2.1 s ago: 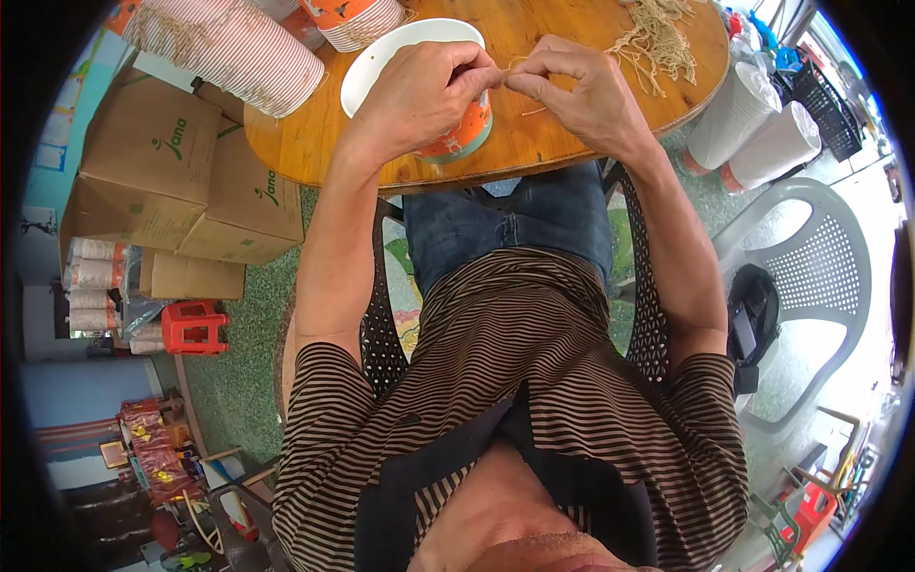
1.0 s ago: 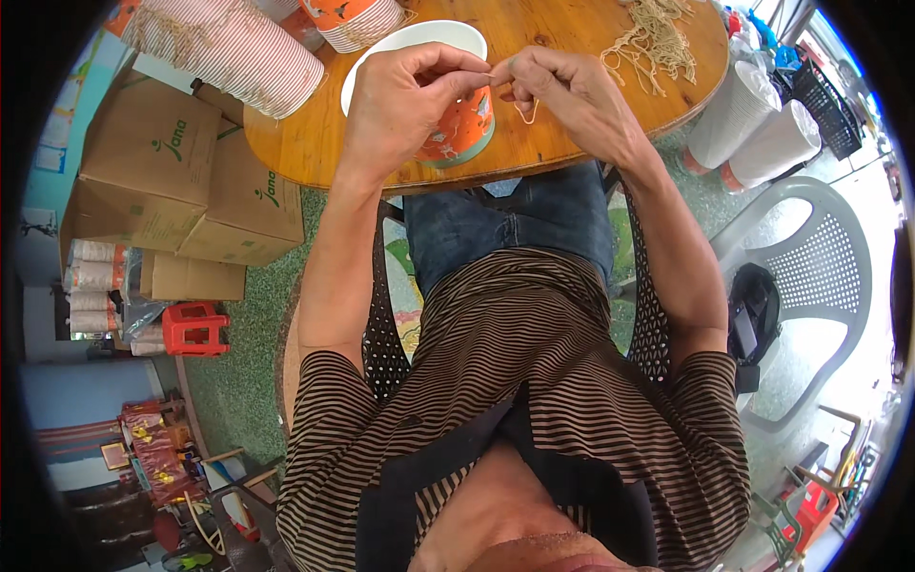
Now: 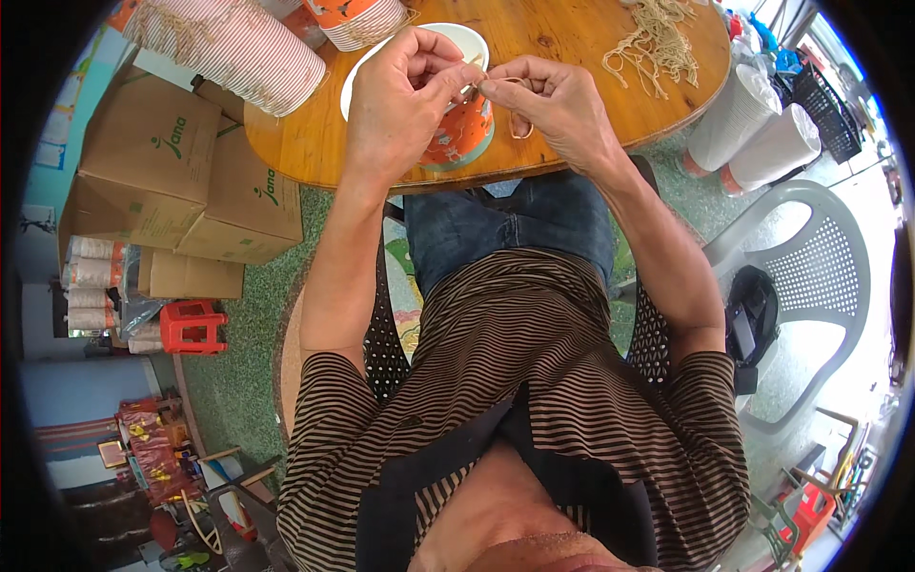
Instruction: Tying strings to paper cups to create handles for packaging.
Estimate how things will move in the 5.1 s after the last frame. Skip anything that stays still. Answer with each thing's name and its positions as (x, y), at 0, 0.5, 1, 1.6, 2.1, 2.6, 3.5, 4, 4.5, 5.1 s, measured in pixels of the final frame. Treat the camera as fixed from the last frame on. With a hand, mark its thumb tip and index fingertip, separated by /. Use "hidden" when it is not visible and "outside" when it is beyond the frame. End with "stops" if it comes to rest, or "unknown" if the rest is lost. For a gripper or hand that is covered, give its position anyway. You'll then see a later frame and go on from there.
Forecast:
piece of tan twine: (500, 89) (494, 81) (494, 84) (497, 97) (486, 91) (490, 88) (497, 93) (497, 94) (532, 113) (550, 132)
left hand: (474, 67)/(462, 62) (475, 70)/(470, 69) (474, 82)/(470, 94) (481, 75)/(476, 80) (461, 66)/(469, 65) (457, 73)/(471, 69) (481, 93)/(478, 95) (483, 98)/(478, 97) (502, 100)/(495, 89) (518, 106)/(513, 95)
right hand: (488, 82)/(486, 89) (493, 81)/(490, 84) (496, 84)/(492, 81) (493, 91)/(489, 94) (498, 90)/(498, 95) (511, 86)/(519, 91) (511, 79)/(507, 75) (505, 78)/(511, 80) (515, 76)/(519, 79) (534, 70)/(534, 58)

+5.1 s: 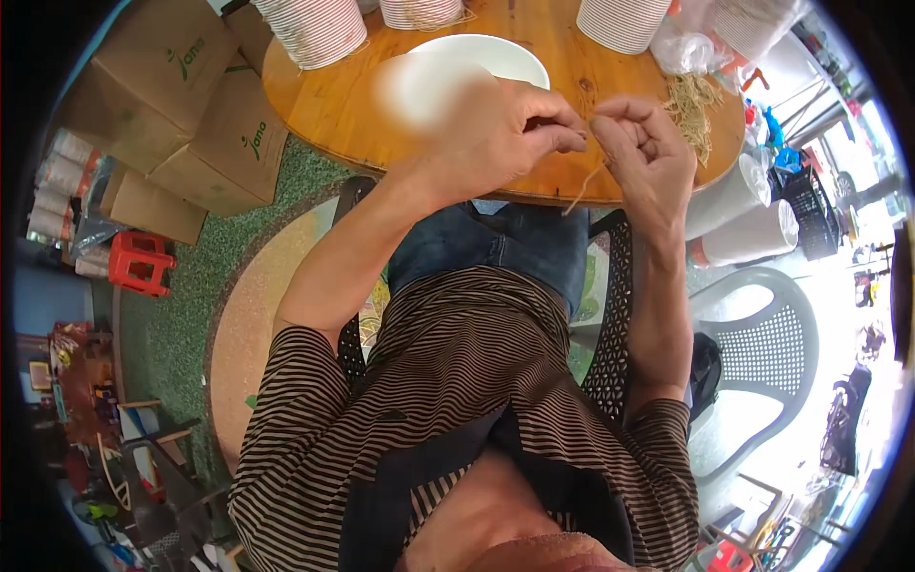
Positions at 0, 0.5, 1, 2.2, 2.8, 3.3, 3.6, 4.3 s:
orange paper bucket with white interior: (469, 97) (461, 96) (470, 91) (430, 82) (434, 101) (447, 93) (445, 93) (490, 73)
piece of tan twine: (589, 174) (575, 163) (533, 175) (542, 140) (529, 149) (544, 174) (532, 151) hidden
left hand: (569, 142)/(567, 129) (536, 147)/(544, 144) (487, 120)/(506, 117) (394, 113)/(403, 101) (349, 105)/(375, 105) (455, 131)/(481, 101) (544, 253)/(562, 238) (455, 105)/(479, 92)
right hand: (597, 116)/(598, 105) (614, 179)/(611, 166) (568, 214)/(552, 195) (656, 203)/(652, 171) (655, 195)/(649, 177) (646, 195)/(633, 189) (683, 152)/(664, 129) (702, 7)/(686, 3)

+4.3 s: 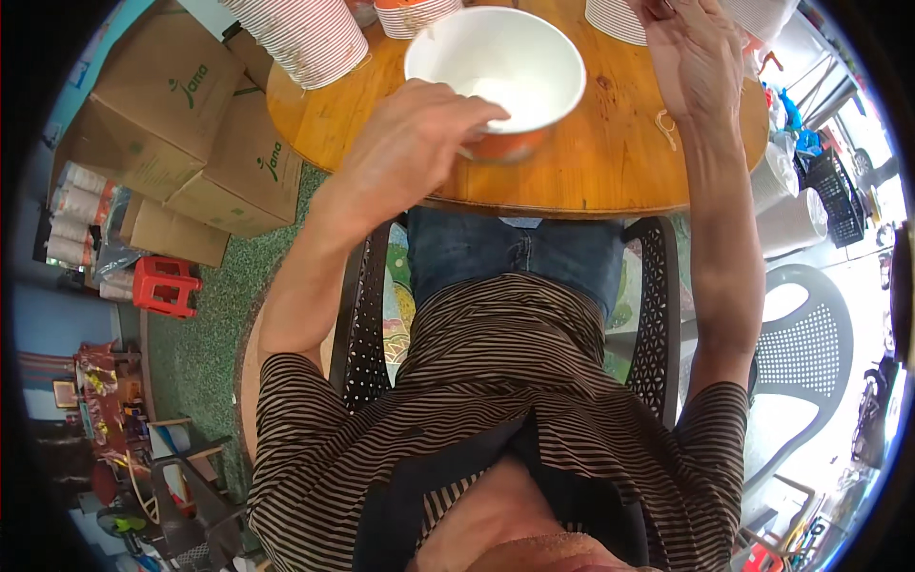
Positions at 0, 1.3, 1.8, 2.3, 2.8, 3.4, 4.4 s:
orange paper bucket with white interior: (495, 80) (489, 117) (488, 118) (494, 119) (508, 118) stops
piece of tan twine: hidden (576, 143) (581, 146) (581, 146) (579, 149) (573, 148) (557, 149)
left hand: (461, 118)/(485, 102) (538, 160)/(533, 136) (541, 164)/(535, 138) (527, 161)/(535, 127) (537, 170)/(541, 127) (539, 171)/(539, 128) (527, 128)/(549, 122)
right hand: outside (587, 170)/(582, 168) (593, 171)/(592, 169) (592, 176)/(590, 175) (576, 177)/(577, 176) (571, 172)/(572, 172) (558, 163)/(563, 161)

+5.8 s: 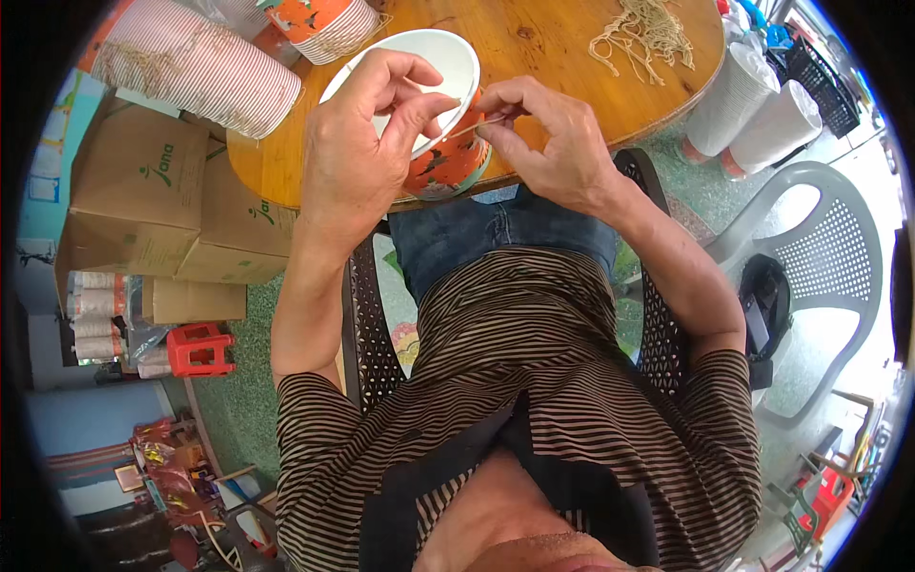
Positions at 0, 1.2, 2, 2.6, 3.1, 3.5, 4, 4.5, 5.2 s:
orange paper bucket with white interior: (412, 110) (419, 116) (421, 115) (422, 114) (426, 117) (423, 116) (427, 115) (434, 92) (430, 91)
piece of tan twine: (472, 126) (457, 94) (446, 103) (450, 95) (455, 80) (470, 108) (449, 68) (462, 51) (466, 53)
left hand: (441, 94)/(431, 76) (419, 96)/(420, 101) (432, 90)/(441, 106) (439, 95)/(448, 104) (457, 124)/(456, 56) (471, 128)/(462, 72) (460, 120)/(460, 106) (445, 86)/(455, 73) (456, 98)/(465, 80)
right hand: (491, 123)/(489, 101) (468, 74)/(459, 65) (493, 103)/(469, 93) (480, 116)/(482, 106) (492, 127)/(495, 118) (492, 121)/(499, 115) (491, 119)/(486, 112) (477, 104)/(479, 90) (492, 103)/(499, 98)

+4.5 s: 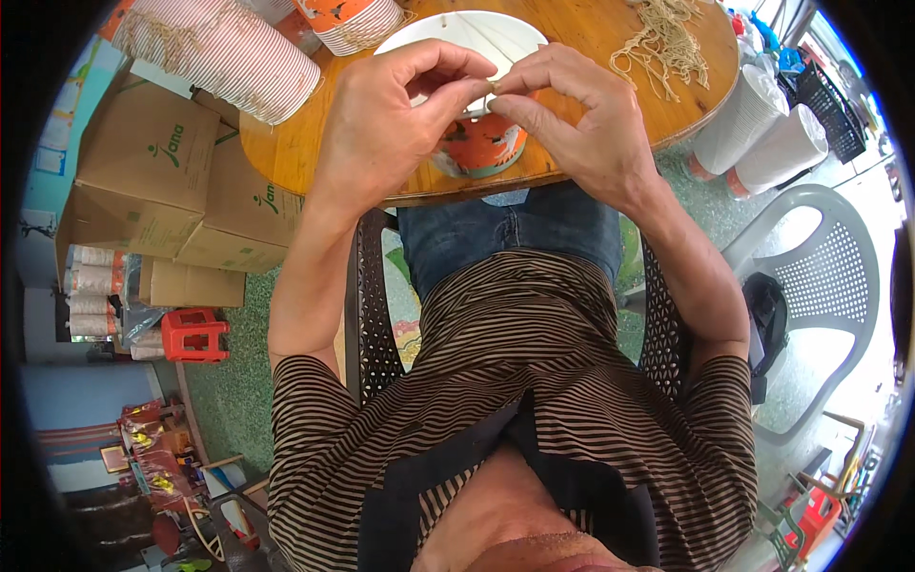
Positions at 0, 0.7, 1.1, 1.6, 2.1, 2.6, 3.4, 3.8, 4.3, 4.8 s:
piece of tan twine: (495, 51) (499, 54) (498, 56) (504, 61) (509, 102) (509, 75) (505, 82) stops
left hand: (475, 84)/(485, 72) (486, 96)/(495, 79) (509, 122)/(504, 102) (482, 103)/(483, 96) (482, 101)/(486, 97) (482, 113)/(484, 105) (473, 112)/(475, 105) (478, 115)/(476, 119) (481, 118)/(480, 123) (487, 121)/(485, 126)
right hand: (506, 103)/(508, 90) (519, 104)/(526, 100) (523, 105)/(527, 104) (524, 105)/(522, 100) (501, 123)/(501, 98) (504, 130)/(513, 121) (511, 126)/(510, 115) (510, 124)/(508, 111) (515, 134)/(513, 127) (511, 132)/(516, 126)

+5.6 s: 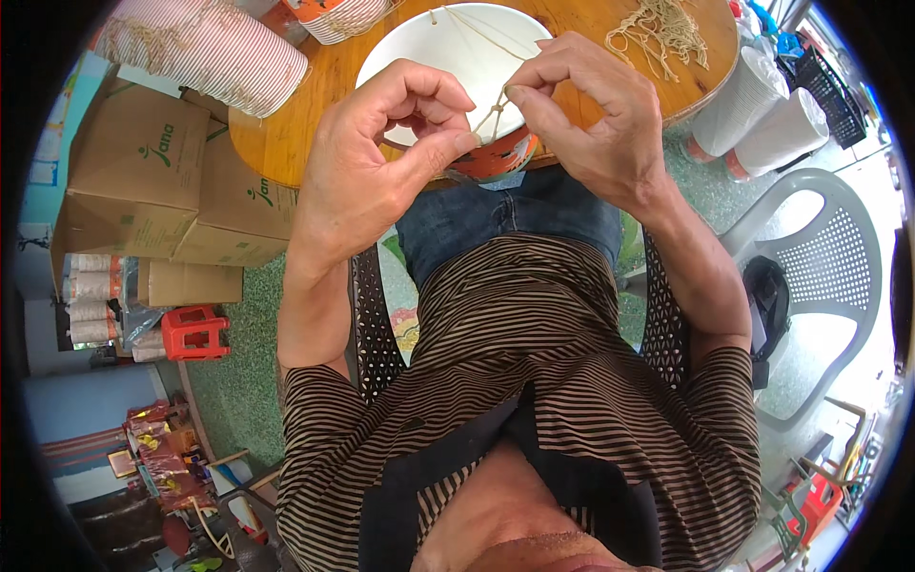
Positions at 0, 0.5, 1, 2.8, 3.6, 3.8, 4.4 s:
orange paper bucket with white interior: (457, 87) (458, 86) (464, 91) (424, 61) (441, 77) (446, 77) (420, 72)
piece of tan twine: (508, 71) (515, 70) (508, 47) (463, 112) (480, 108) (473, 107) (476, 115)
left hand: (471, 134)/(466, 105) (472, 135)/(470, 124) (517, 109)/(512, 102) (439, 96)/(429, 72) (473, 113)/(480, 73) (475, 114)/(486, 78) (432, 115)/(446, 74)
right hand: (523, 93)/(525, 91) (539, 81)/(543, 76) (533, 86)/(537, 79) (482, 162)/(472, 119) (499, 110)/(494, 125) (489, 111)/(501, 135) (487, 144)/(496, 137)

